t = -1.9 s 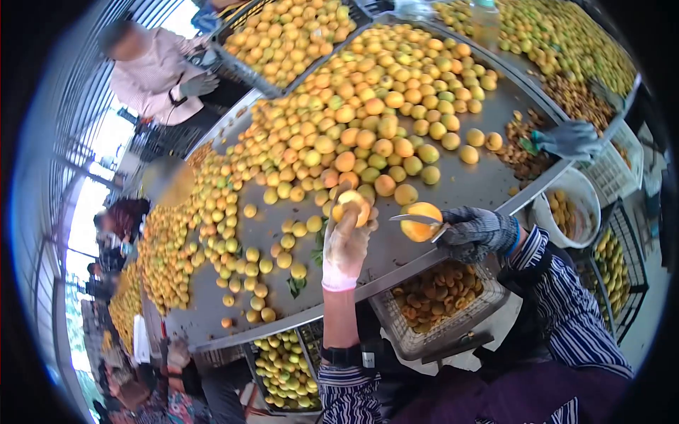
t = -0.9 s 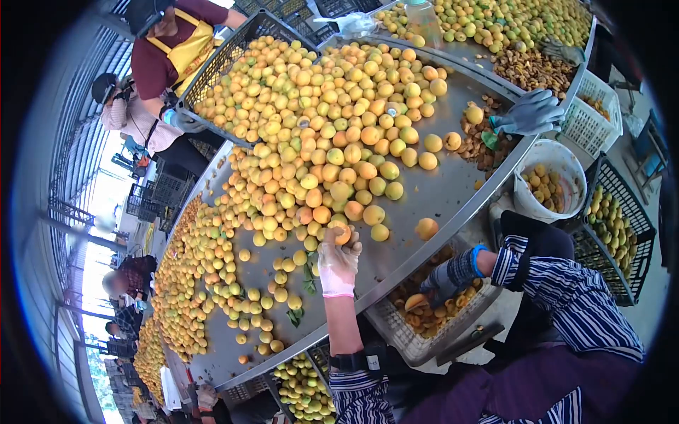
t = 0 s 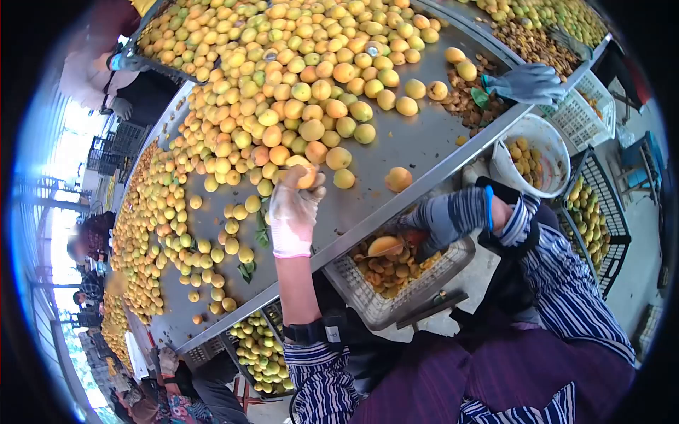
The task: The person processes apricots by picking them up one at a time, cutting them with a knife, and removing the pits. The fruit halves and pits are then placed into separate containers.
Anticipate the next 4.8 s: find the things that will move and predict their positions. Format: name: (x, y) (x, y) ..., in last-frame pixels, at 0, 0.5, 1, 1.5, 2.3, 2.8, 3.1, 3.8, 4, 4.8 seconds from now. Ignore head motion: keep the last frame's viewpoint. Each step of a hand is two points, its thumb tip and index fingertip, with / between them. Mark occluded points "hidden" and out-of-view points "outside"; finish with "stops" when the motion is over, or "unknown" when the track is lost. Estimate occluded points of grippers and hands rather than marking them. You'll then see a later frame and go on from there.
curved knife with red handle: hidden (363, 133) (372, 122) (450, 54) (496, 46) (448, 22) (445, 33) (436, 33) (428, 41) (379, 70)
orange apricot half with pit hollow: (302, 175) (345, 177) (327, 179) (309, 181) (402, 174) (379, 165) (379, 169) (375, 173) (380, 176) (384, 193)
brown apricot pit: hidden hidden hidden (310, 179) (404, 173) (381, 164) (381, 169) (376, 172) (381, 176) (383, 194)
left hand: (297, 170)/(303, 167) (350, 186)/(338, 154) (357, 197)/(330, 163) (275, 178)/(310, 163) (378, 155)/(406, 163) (351, 146)/(381, 154) (347, 141)/(388, 148) (340, 147)/(378, 148) (341, 149)/(384, 154) (403, 198)/(376, 170)
right hand: (416, 255)/(381, 231) (363, 156)/(374, 175) (378, 158)/(388, 158) (426, 71)/(428, 73) (420, 15)/(401, 13) (420, 25)/(400, 26) (414, 37)/(393, 47) (395, 48)/(373, 61) (387, 53)/(366, 63) (349, 127)/(332, 103)

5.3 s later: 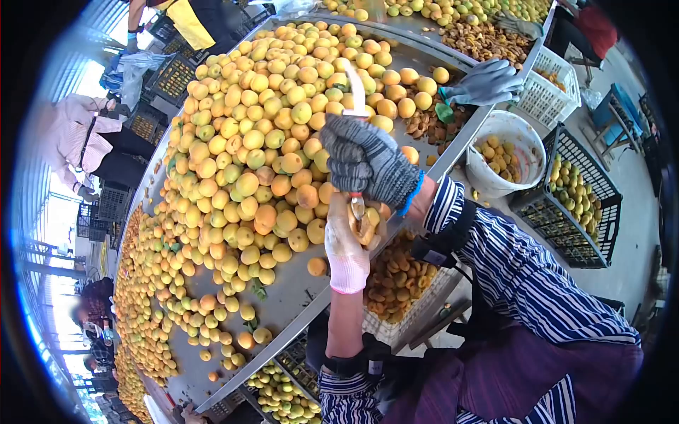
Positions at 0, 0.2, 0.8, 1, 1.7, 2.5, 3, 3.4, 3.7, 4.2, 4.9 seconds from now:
curved knife with red handle: (359, 106) (343, 120) (433, 100) (535, 110) (482, 68) (450, 160) (479, 187) (490, 178) (488, 177) (483, 226) hidden
orange apricot half with pit hollow: (365, 224) (325, 217) (336, 212) (361, 220) (399, 306) (379, 319) (383, 314) hidden hidden hidden hidden
brown apricot pit: (364, 225) (330, 217) hidden hidden hidden hidden hidden hidden hidden hidden hidden
left hand: (374, 219)/(347, 194) (304, 209)/(321, 197) (315, 192)/(348, 193) (331, 197)/(372, 205) (377, 294)/(396, 291) (360, 314)/(381, 307) (391, 312)/(377, 303) outside/(348, 411) unknown
right hand: (338, 120)/(338, 137) (326, 155)/(325, 155) (425, 147)/(419, 141) (522, 121)/(515, 118) (480, 90)/(477, 83) (433, 179)/(418, 181) (465, 193)/(451, 194) (480, 190)/(469, 195) (475, 191)/(463, 197) (479, 193)/(468, 196) (476, 202)/(472, 207)

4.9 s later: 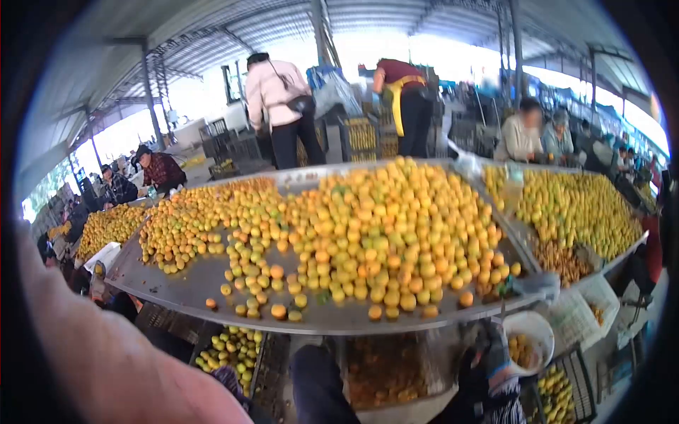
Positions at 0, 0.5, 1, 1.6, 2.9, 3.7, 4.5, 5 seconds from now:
left hand: (228, 370)/(144, 227) (438, 302)/(436, 288) (399, 242)/(393, 231) (351, 234)/(340, 227) (361, 252)/(358, 243) (229, 332)/(227, 329) (255, 278)/(254, 277) (227, 365)/(219, 365)
right hand: (488, 324)/(485, 328) (535, 269)/(530, 267) (510, 266)/(505, 268) (496, 269)/(493, 268) (470, 265)/(463, 262) (472, 263)/(464, 264) (454, 262)/(445, 262) (448, 267)/(440, 268)

